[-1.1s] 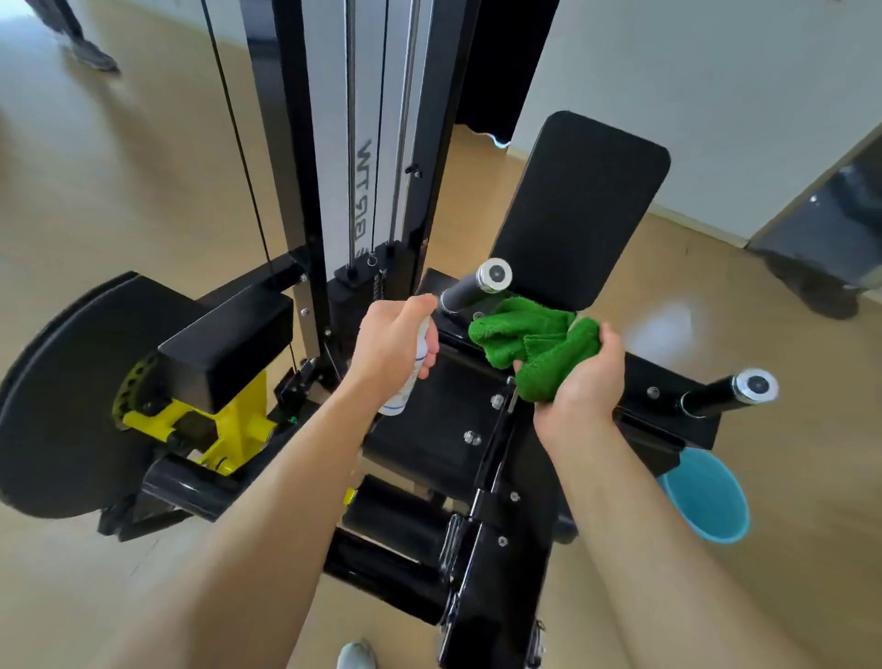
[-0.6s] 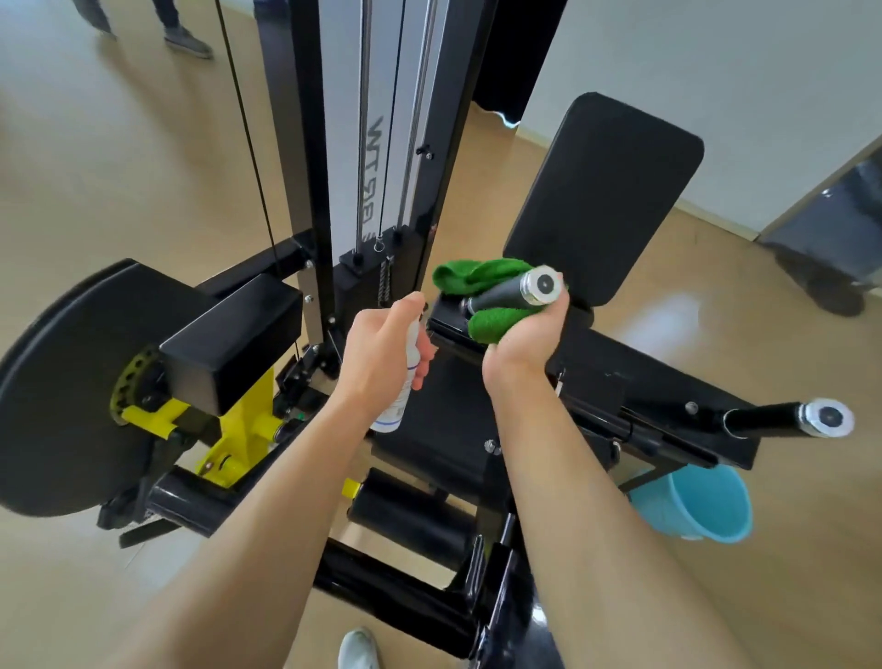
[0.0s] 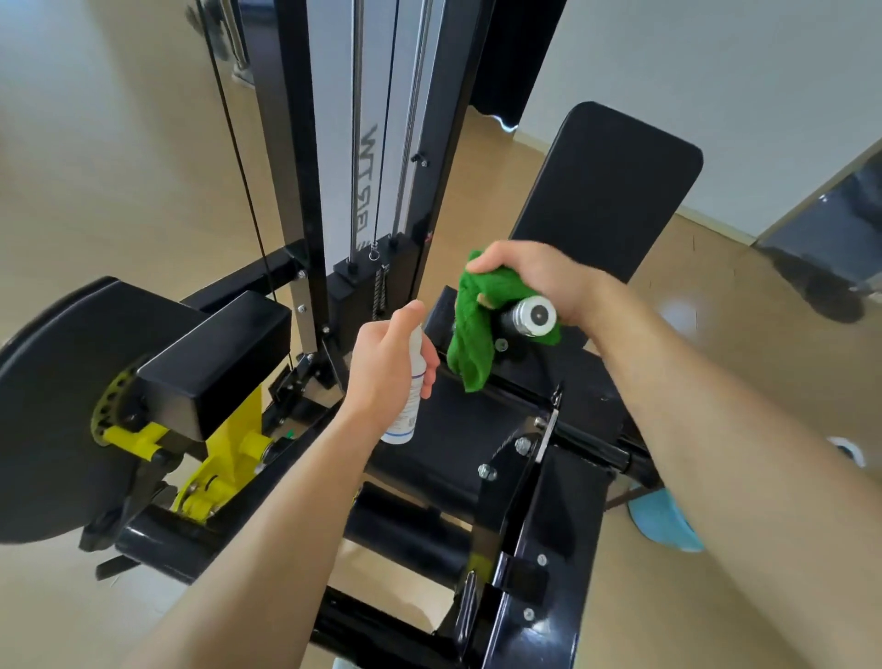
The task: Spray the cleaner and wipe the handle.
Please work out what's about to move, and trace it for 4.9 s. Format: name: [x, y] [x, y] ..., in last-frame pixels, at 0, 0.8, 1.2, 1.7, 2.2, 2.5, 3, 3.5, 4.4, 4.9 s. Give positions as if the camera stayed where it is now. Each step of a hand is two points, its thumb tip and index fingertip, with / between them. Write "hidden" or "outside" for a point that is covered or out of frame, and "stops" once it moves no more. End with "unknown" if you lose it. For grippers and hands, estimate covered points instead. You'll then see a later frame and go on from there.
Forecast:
green towel: [482, 314] [499, 306] [486, 322] [574, 389] [472, 324] [496, 308] [533, 295] [455, 304] [519, 361] [722, 519]
white spray bottle: [411, 383] [374, 381] [391, 390] hidden hidden hidden hidden hidden [629, 537] outside
left hand: [418, 305]/[430, 369] [375, 295]/[397, 355] [398, 303]/[413, 367] [467, 363]/[459, 412] [417, 335]/[418, 395] [441, 353]/[440, 411] [451, 358]/[446, 416] [451, 376]/[446, 428] [638, 464]/[626, 534] outside
right hand: [464, 269]/[470, 293] [470, 338]/[470, 330] [530, 336]/[510, 329] [604, 378]/[568, 360] [487, 320]/[456, 319] [524, 309]/[491, 305] [583, 307]/[551, 315] [477, 271]/[478, 291] [700, 386]/[640, 403] outside

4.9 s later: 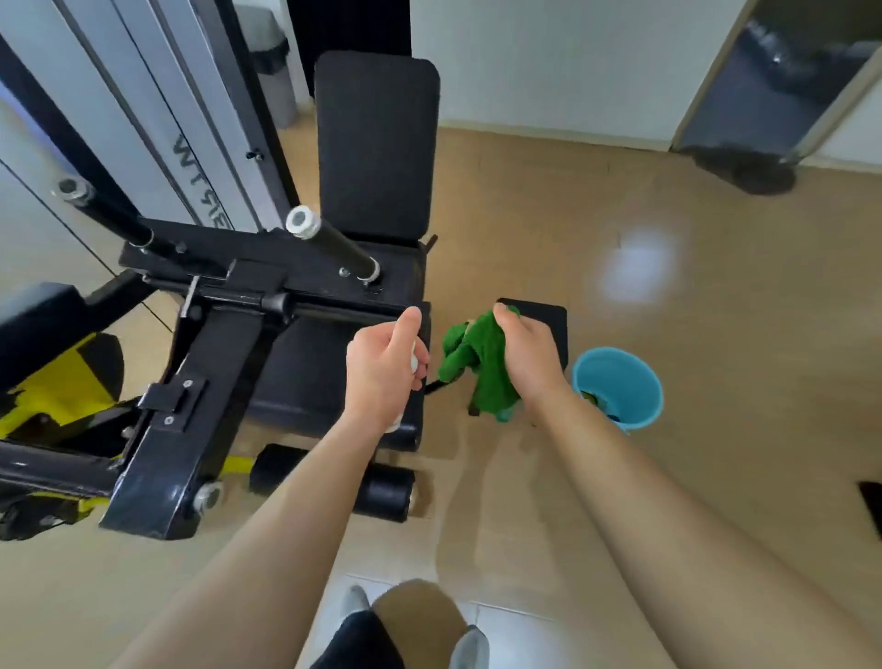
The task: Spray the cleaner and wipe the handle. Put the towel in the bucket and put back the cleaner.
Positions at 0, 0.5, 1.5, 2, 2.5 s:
green towel: [482, 359] [600, 349] stops
white spray bottle: [411, 370] [594, 325] [596, 276] [556, 300] [540, 321]
left hand: [409, 310]/[422, 366] [606, 276]/[605, 323] [596, 264]/[593, 265] [556, 296]/[551, 292] [542, 320]/[538, 316]
right hand: [495, 307]/[486, 343] [656, 285]/[635, 309] [638, 307]/[635, 306] [552, 304]/[552, 302] [539, 327]/[536, 320]

